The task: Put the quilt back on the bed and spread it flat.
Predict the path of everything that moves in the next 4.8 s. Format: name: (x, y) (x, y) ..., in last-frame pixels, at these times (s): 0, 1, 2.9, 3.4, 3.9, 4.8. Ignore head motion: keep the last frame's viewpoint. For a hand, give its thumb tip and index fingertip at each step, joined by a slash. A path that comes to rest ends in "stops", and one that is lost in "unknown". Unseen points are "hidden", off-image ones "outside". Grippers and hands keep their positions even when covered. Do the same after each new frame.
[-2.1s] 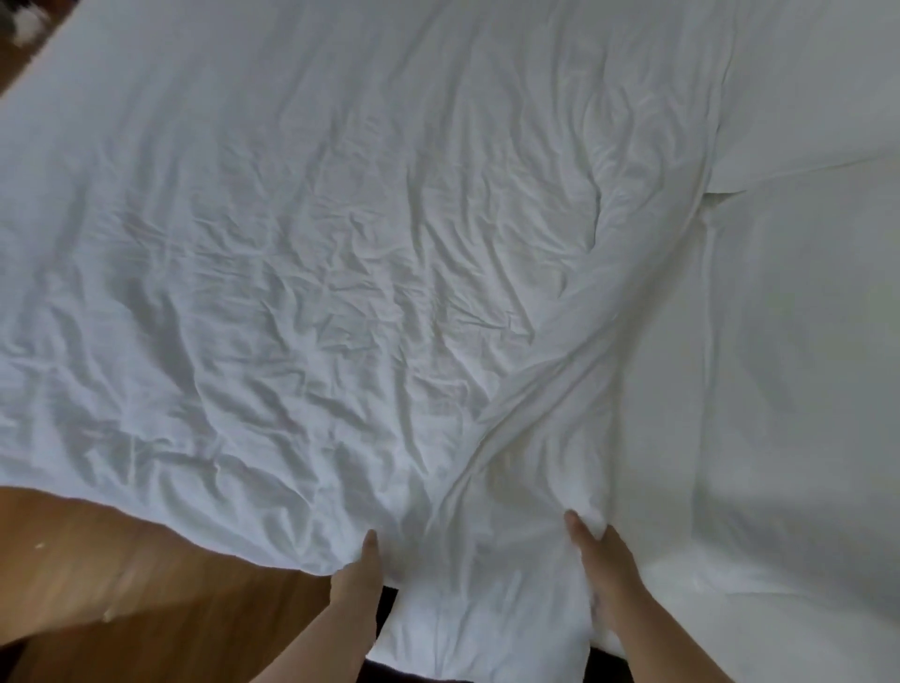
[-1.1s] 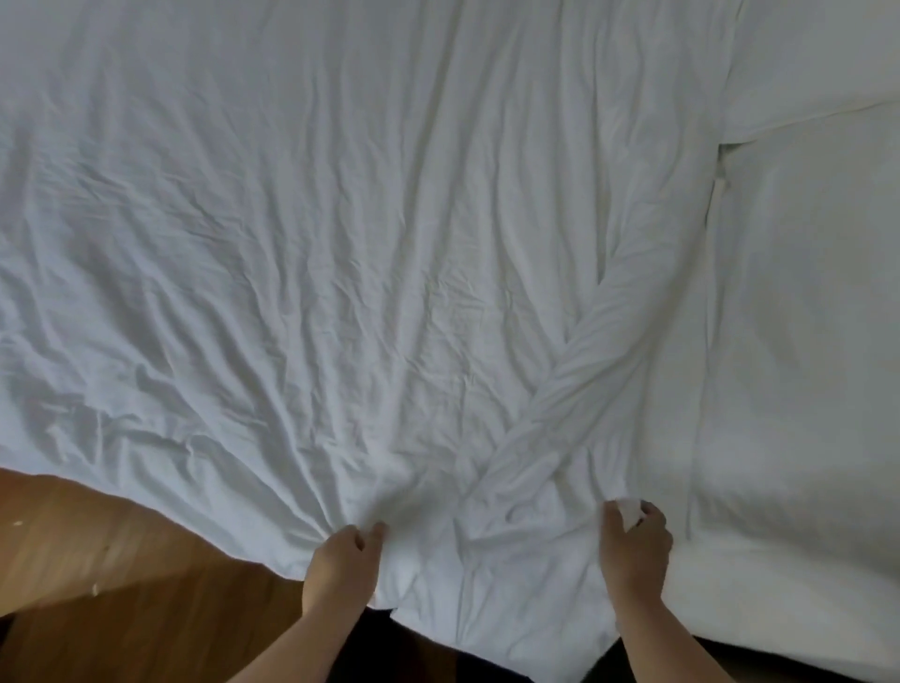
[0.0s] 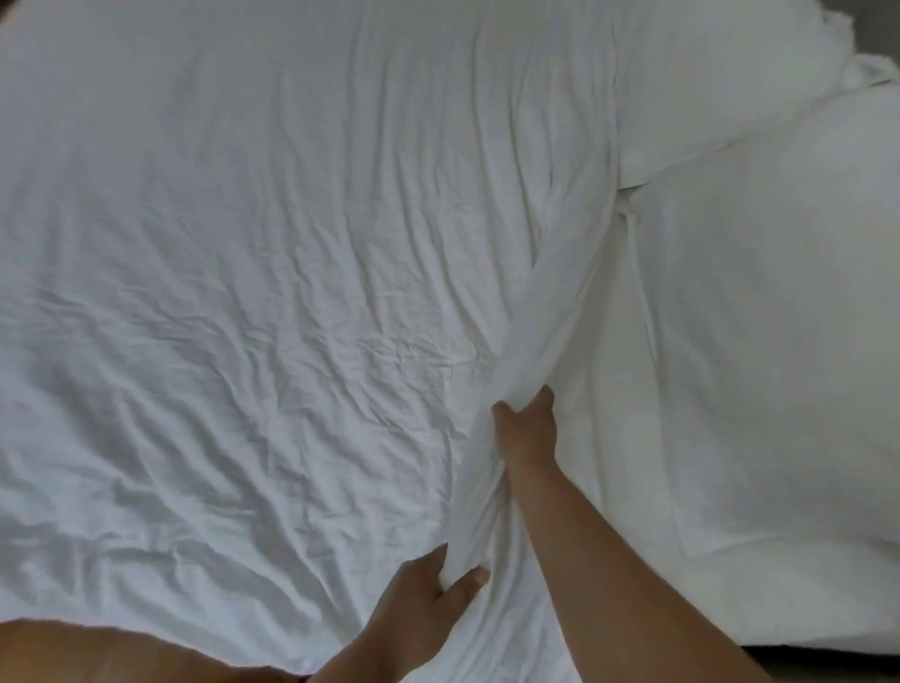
white quilt: (295, 253) (152, 269) (55, 259) outside outside (318, 219)
left hand: (487, 561)/(488, 547) (240, 545)/(251, 534) unknown
right hand: (498, 396)/(535, 382) (288, 402)/(307, 363) outside outside outside outside

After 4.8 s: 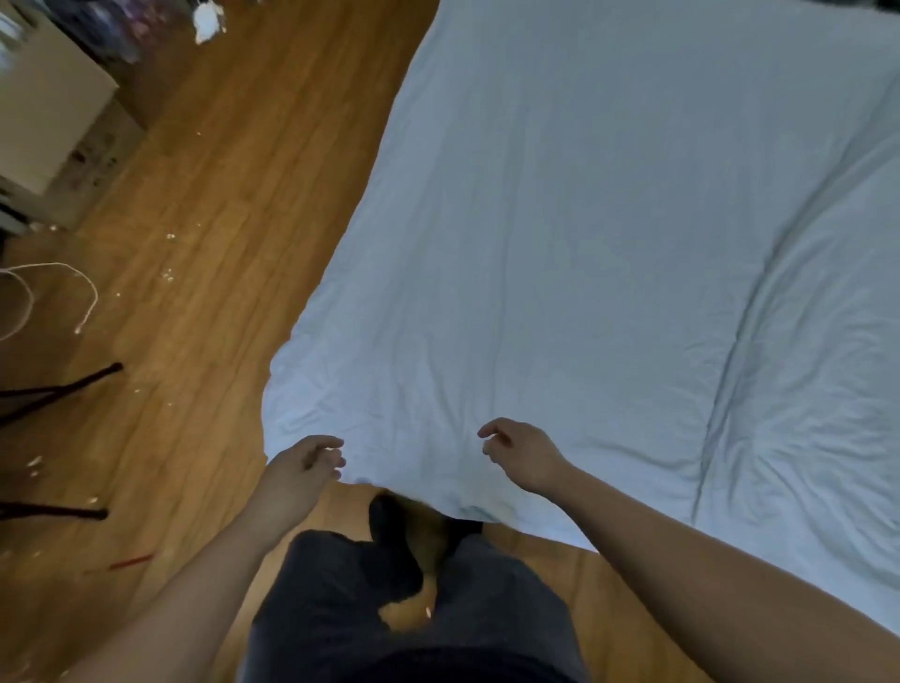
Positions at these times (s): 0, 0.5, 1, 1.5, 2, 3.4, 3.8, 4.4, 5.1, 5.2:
left hand: (333, 450)/(344, 445) (18, 429)/(39, 423) outside outside outside outside outside outside outside outside
right hand: (490, 440)/(481, 436) (281, 381)/(267, 375) (183, 245)/(168, 238) outside outside outside outside outside outside outside

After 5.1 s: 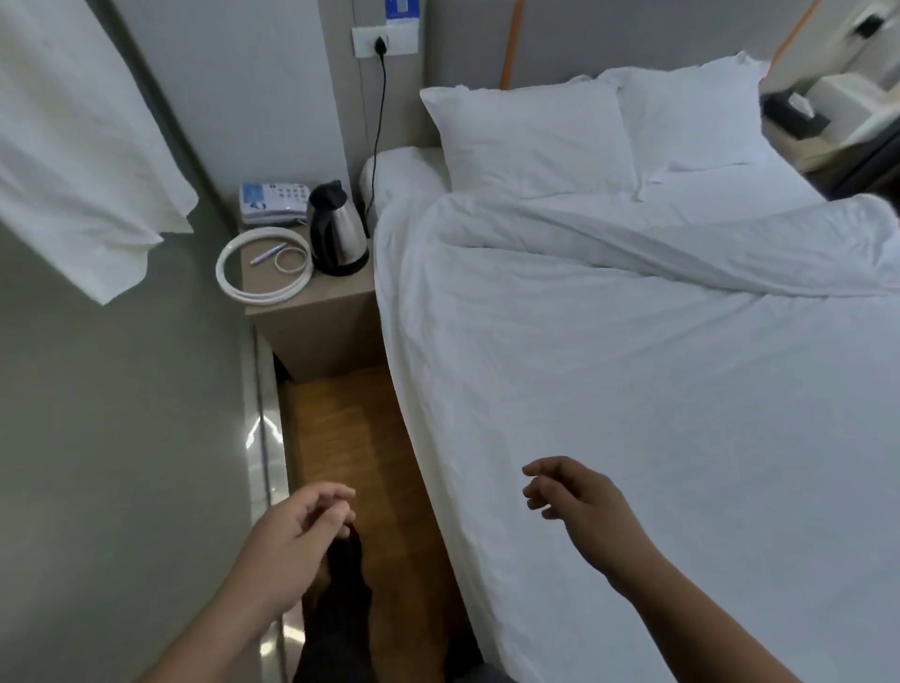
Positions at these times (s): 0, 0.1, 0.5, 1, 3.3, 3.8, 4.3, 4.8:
white quilt: (689, 408) (689, 408) (689, 408) (689, 408) (652, 347) (642, 358) (638, 374) (619, 369)
left hand: (342, 511)/(358, 499) (341, 423)/(355, 416) (385, 254)/(396, 255) (403, 192)/(410, 195) (451, 347)/(457, 357) (435, 348)/(441, 361) (453, 302)/(460, 288) (438, 293)/(427, 293)
right hand: (546, 482)/(526, 476) (529, 453)/(510, 446) (516, 357)/(504, 347) (488, 240)/(482, 232) (469, 369)/(472, 377) (469, 342)/(481, 366) (497, 387)/(498, 412) (482, 393)/(474, 410)

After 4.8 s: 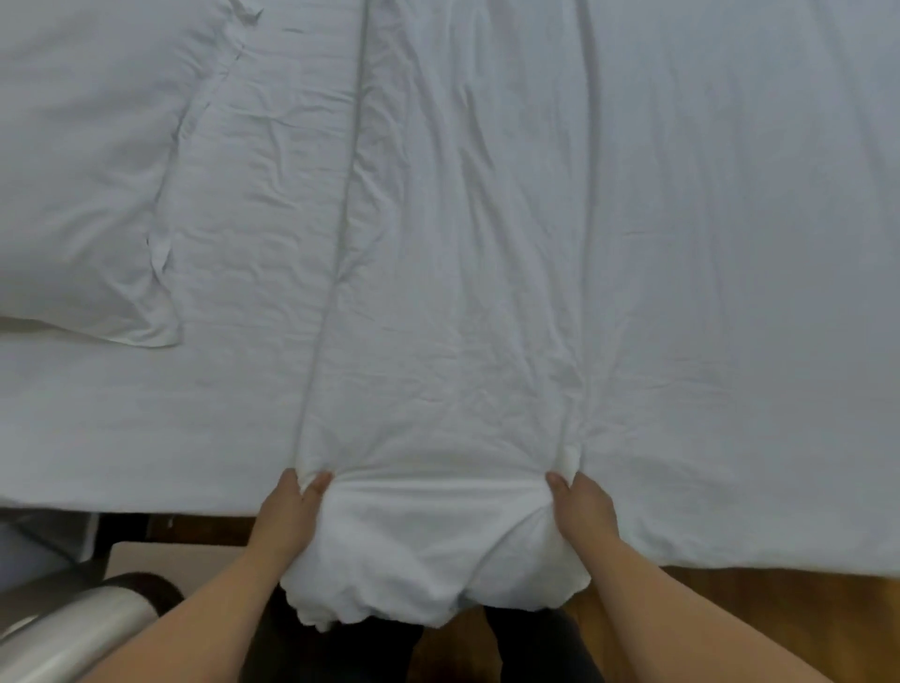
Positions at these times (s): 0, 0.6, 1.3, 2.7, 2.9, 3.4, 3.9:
white quilt: (626, 239) (646, 217) (655, 217) (622, 219) (628, 224) (623, 227) (627, 221)
left hand: (327, 469)/(314, 488) (342, 504)/(321, 491) (357, 446)/(339, 401) (275, 425)/(272, 435) (316, 454)/(288, 461) (307, 504)/(261, 462) (349, 491)/(337, 439)
right hand: (553, 466)/(560, 480) (520, 506)/(541, 486) (565, 456)/(579, 430) (455, 467)/(472, 411) (473, 478)/(522, 412) (523, 501)/(554, 447) (507, 493)/(491, 434)

